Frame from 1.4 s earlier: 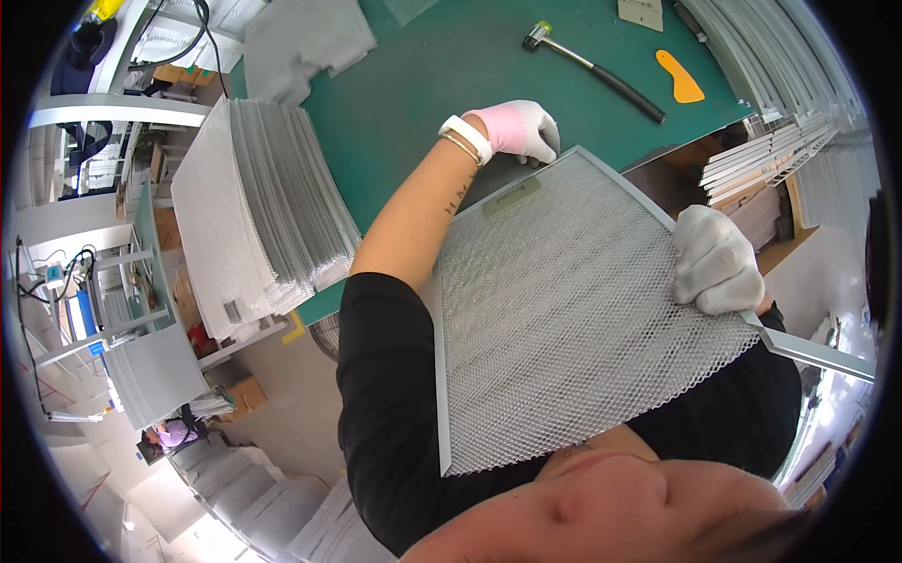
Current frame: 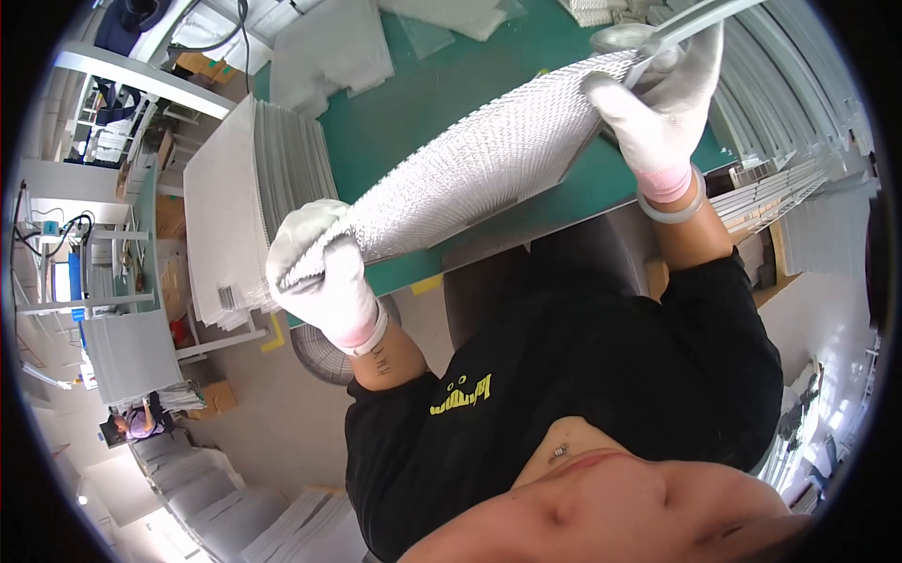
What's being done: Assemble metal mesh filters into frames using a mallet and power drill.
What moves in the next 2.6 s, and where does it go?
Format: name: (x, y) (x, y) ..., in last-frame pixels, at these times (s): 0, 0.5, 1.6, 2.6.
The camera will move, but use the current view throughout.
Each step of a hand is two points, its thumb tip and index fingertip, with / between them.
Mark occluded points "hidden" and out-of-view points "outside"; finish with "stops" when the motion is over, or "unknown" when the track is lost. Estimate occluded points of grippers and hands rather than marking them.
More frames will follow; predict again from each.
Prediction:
metal mesh filter with aluminum frame: (472, 172) (455, 168) (422, 203) (429, 197)
left hand: (345, 235)/(336, 224) (337, 195)/(318, 178) (343, 170)/(264, 178) (320, 189)/(288, 172)
right hand: (611, 68)/outside (604, 68)/(518, 38) (477, 122)/(372, 134) (459, 116)/(368, 129)

